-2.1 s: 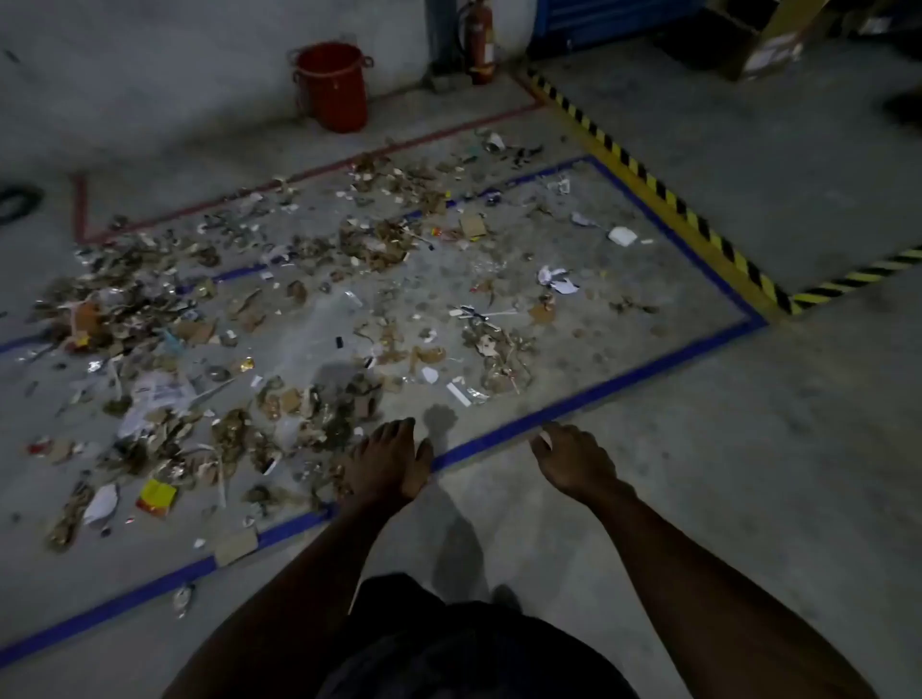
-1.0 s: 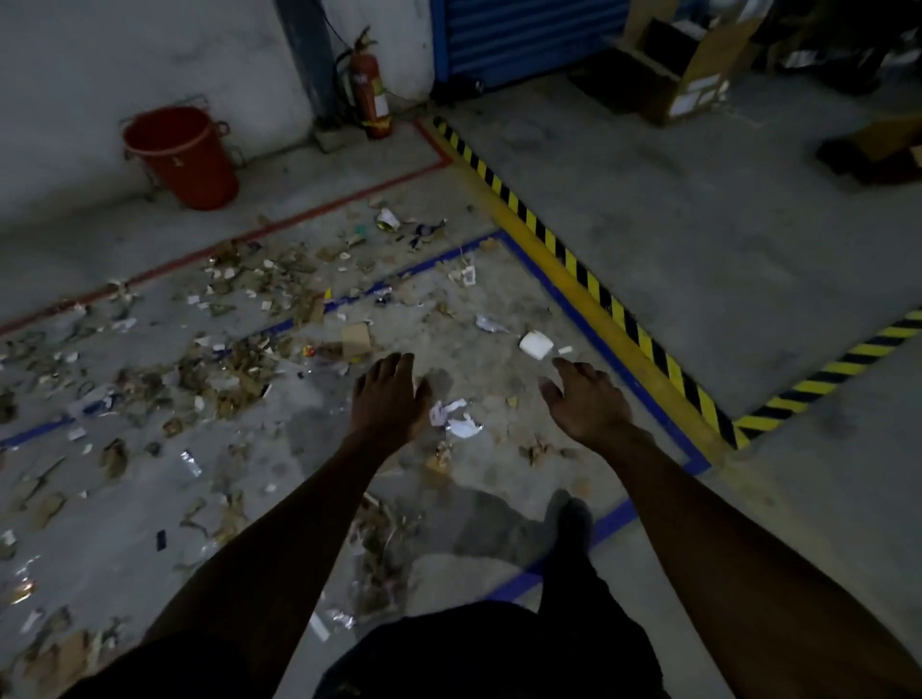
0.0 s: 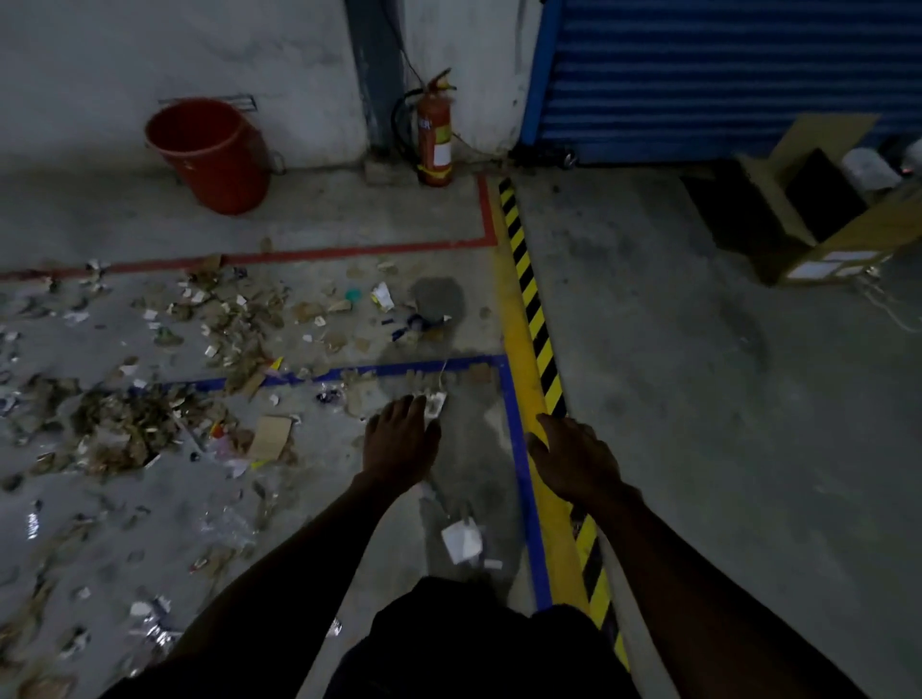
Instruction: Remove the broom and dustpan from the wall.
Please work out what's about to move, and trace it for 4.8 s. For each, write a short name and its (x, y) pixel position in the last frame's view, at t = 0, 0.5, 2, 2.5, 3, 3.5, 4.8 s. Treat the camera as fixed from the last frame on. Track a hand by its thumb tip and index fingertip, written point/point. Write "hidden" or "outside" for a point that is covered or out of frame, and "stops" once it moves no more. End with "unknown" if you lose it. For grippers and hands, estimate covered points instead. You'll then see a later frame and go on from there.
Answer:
left hand: (436, 419)/(421, 397) (515, 222)/(492, 216) outside outside outside outside outside
right hand: (528, 434)/(543, 410) (589, 211)/(587, 202) outside outside outside outside outside

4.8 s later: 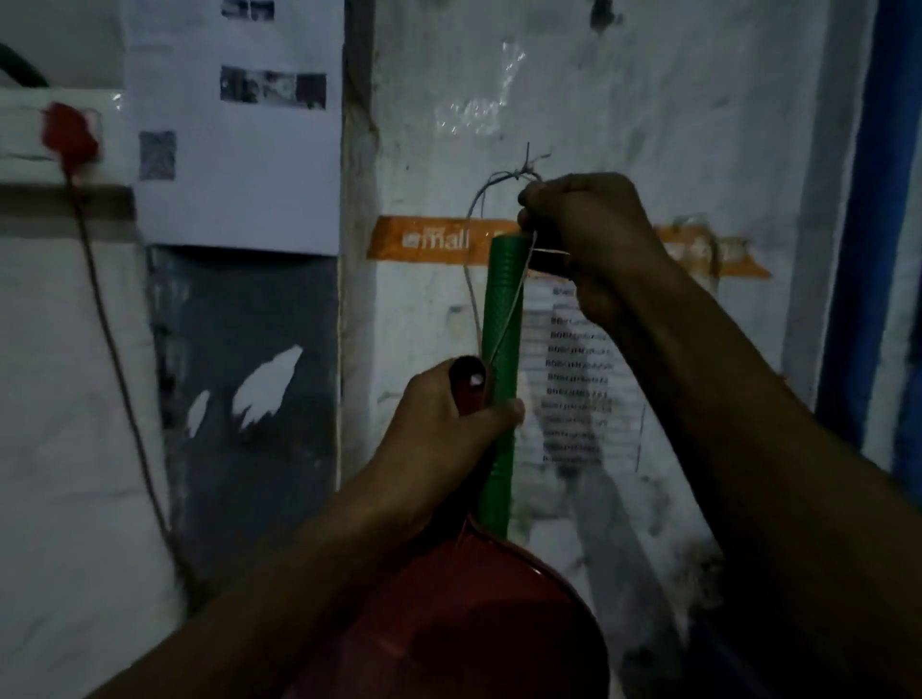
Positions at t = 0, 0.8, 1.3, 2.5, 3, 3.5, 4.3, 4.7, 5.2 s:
grass broom with green handle: (498, 468) outside hidden hidden hidden hidden hidden hidden hidden
left hand: (525, 401)/(517, 394) outside unknown

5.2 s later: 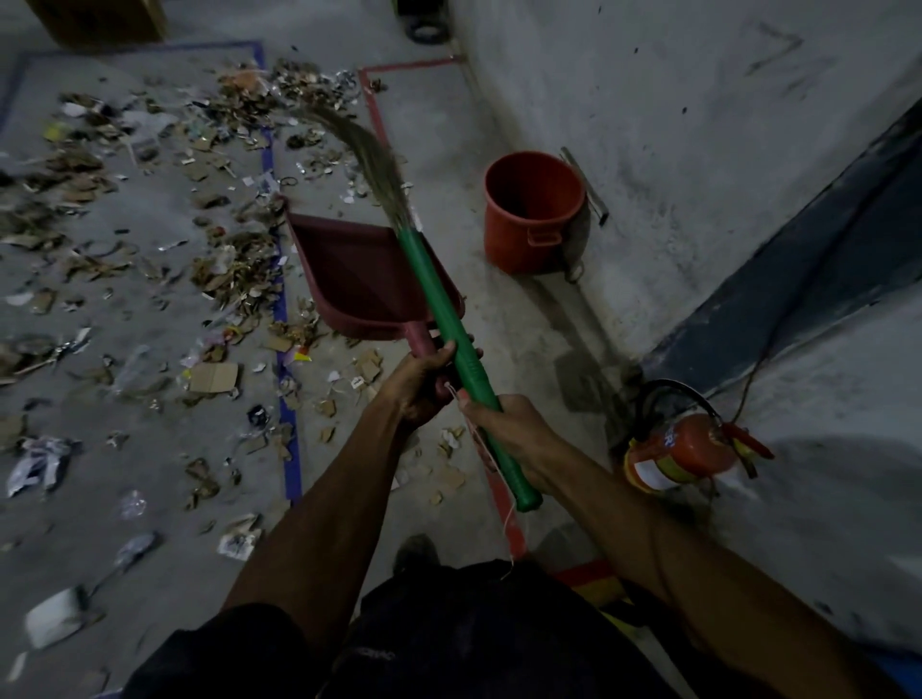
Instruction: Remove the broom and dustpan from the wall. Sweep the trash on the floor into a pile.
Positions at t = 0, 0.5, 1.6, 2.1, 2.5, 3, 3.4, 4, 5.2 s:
red plastic dustpan: (367, 278) (322, 315) (317, 305) (393, 307) (405, 322) (361, 344) (356, 353) (351, 369) (330, 403)
grass broom with green handle: (424, 271) (462, 280) (413, 298) (472, 357) (465, 281) (432, 299) (447, 322) (446, 304) (416, 329)
left hand: (456, 346)/(469, 340) (379, 376)/(379, 400) (350, 389)/(339, 411) (435, 396)/(438, 401) (459, 454)/(455, 454) (371, 438)/(383, 457) (369, 477)/(391, 479) (339, 508)/(328, 492) (345, 465)/(376, 489)
right hand: (460, 395)/(471, 420) (478, 405)/(484, 403) (401, 334)/(419, 368) (443, 360)/(457, 353) (454, 348)/(464, 340) (423, 371)/(431, 359) (400, 379)/(412, 374) (401, 405)/(396, 392) (393, 422)/(395, 426)

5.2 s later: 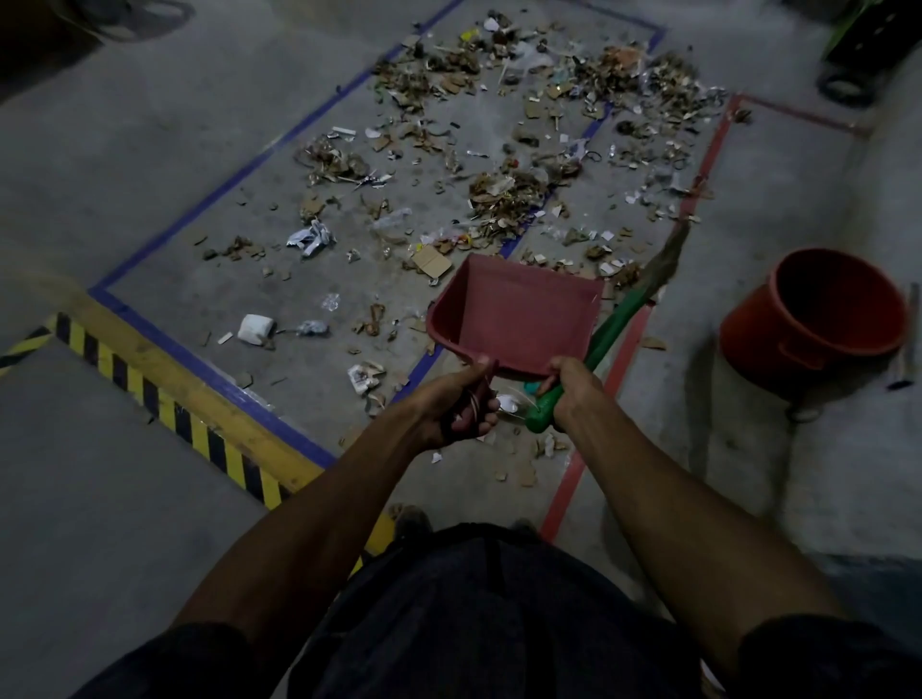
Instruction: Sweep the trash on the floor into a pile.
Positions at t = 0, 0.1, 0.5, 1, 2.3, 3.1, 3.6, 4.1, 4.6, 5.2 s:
red plastic dustpan: (516, 314) (514, 312) (509, 308) (388, 305) (327, 408) (370, 583) (364, 623) (381, 629) (435, 592) (521, 482)
grass broom with green handle: (624, 313) (615, 312) (598, 298) (528, 297) (457, 378) (478, 490) (481, 494) (532, 482) (571, 563) (613, 356)
cardboard and paper scraps: (501, 197) (501, 197) (501, 197) (501, 197) (501, 197) (501, 197) (501, 197) (538, 325) (580, 312) (643, 248)
left hand: (492, 362)/(497, 398) (495, 361)/(499, 394) (502, 366)/(474, 397) (419, 372)/(401, 393) (376, 475)/(368, 487) (434, 640)/(433, 641) (416, 692)/outside outside (479, 649)/(477, 676) (564, 526)/(575, 539)
right hand: (542, 369)/(543, 372) (542, 374)/(546, 373) (530, 354)/(537, 375) (526, 415)/(533, 416) (519, 459)/(525, 453) (534, 520)/(535, 515) (543, 566)/(543, 563) (572, 535)/(572, 518) (657, 596)/(658, 588) (654, 393)/(661, 391)

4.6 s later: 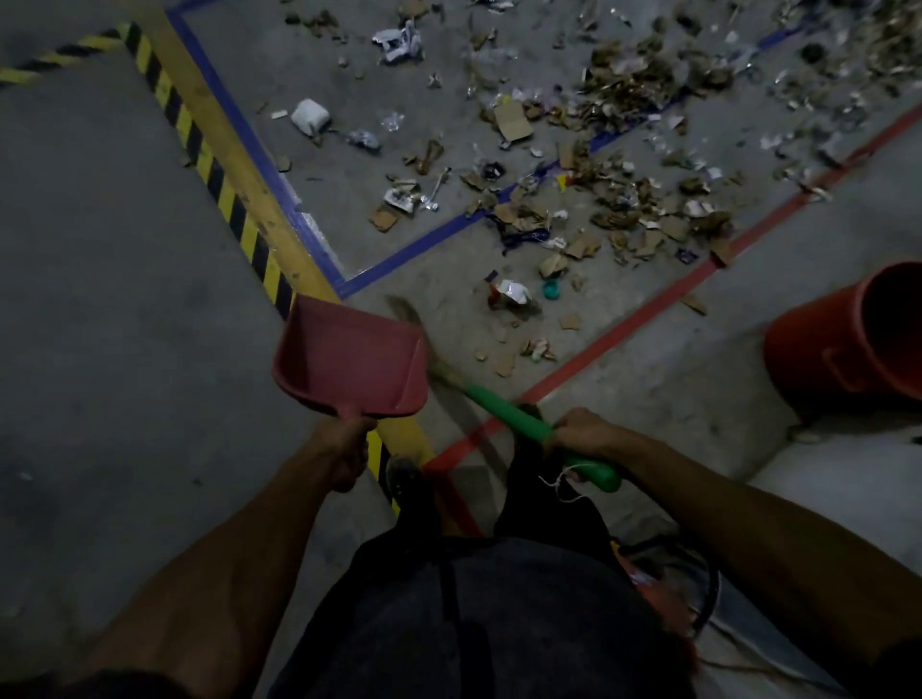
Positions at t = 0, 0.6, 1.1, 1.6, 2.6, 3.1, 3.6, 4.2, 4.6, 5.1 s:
red plastic dustpan: (351, 360) (477, 310) (501, 296) (497, 312) (433, 281) (287, 253) (219, 237) (137, 173) (99, 73) (41, 16)
grass broom with green handle: (487, 399) (638, 246) (637, 338) (624, 285) (568, 305) (417, 215) (398, 160) (243, 129) (294, 37) outside
cardboard and paper scraps: (619, 144) (734, 92) (765, 68) (617, 136) (617, 136) (617, 136) (504, 63) outside outside (522, 118)
left hand: (371, 425)/(356, 437) (498, 368)/(500, 377) (523, 367)/(523, 372) (520, 384)/(521, 389) (466, 348)/(467, 350) (314, 314)/(305, 317) (252, 293)/(234, 301) (177, 223)/(160, 222) (133, 122)/(121, 115) (71, 69)/(50, 61)
right hand: (550, 456)/(555, 453) (659, 301)/(667, 302) (689, 392)/(691, 394) (670, 349)/(664, 350) (617, 356)/(610, 351) (454, 297)/(463, 271) (404, 204)/(409, 206) (277, 185)/(293, 177) (309, 84)/(308, 81) (201, 13)/(216, 11)

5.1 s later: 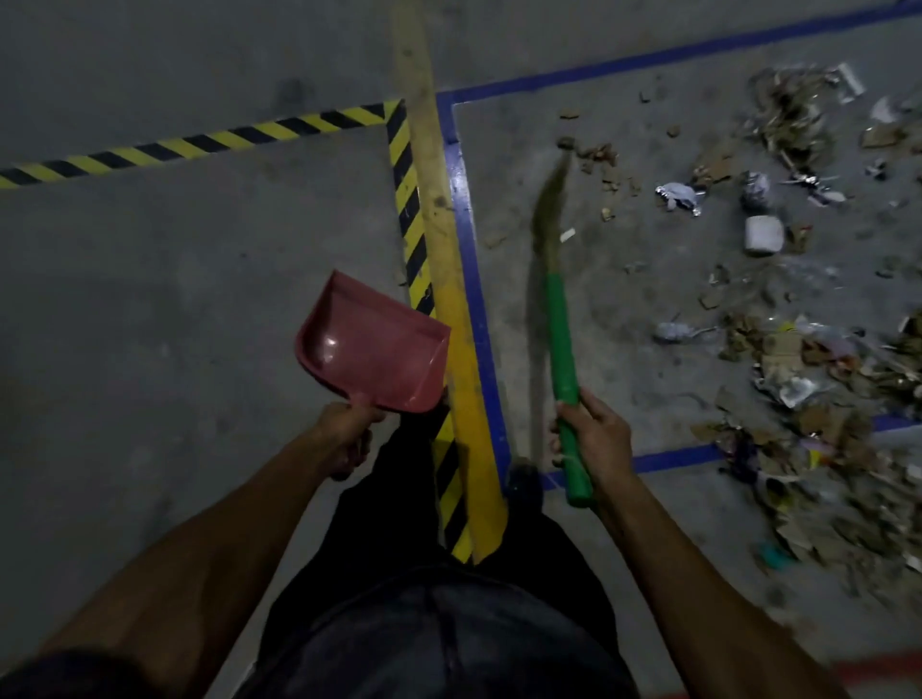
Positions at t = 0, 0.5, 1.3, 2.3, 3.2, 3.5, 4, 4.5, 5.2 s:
red plastic dustpan: (373, 346) (282, 265) (319, 210) (297, 254) (322, 142) (356, 104) (402, 76) (416, 17) outside
grass broom with green handle: (558, 310) (398, 278) (411, 281) (488, 249) (483, 180) (518, 108) (574, 99) (570, 32) outside
cardboard and paper scraps: (814, 360) (814, 360) (814, 360) (685, 254) (802, 276) (802, 276) (802, 276) (802, 276) (798, 241)
left hand: (382, 415)/(368, 425) (279, 342)/(265, 340) (288, 291)/(276, 298) (283, 309)/(276, 313) (324, 196)/(319, 198) (357, 154)/(352, 159) (395, 126)/(388, 128) (406, 73)/(399, 74) outside
right hand: (556, 409)/(568, 387) (424, 343)/(434, 339) (418, 346)/(435, 328) (474, 312)/(476, 319) (510, 221)/(514, 231) (531, 175)/(528, 171) (557, 157)/(558, 158) (546, 114)/(573, 103) (587, 34)/(592, 26)

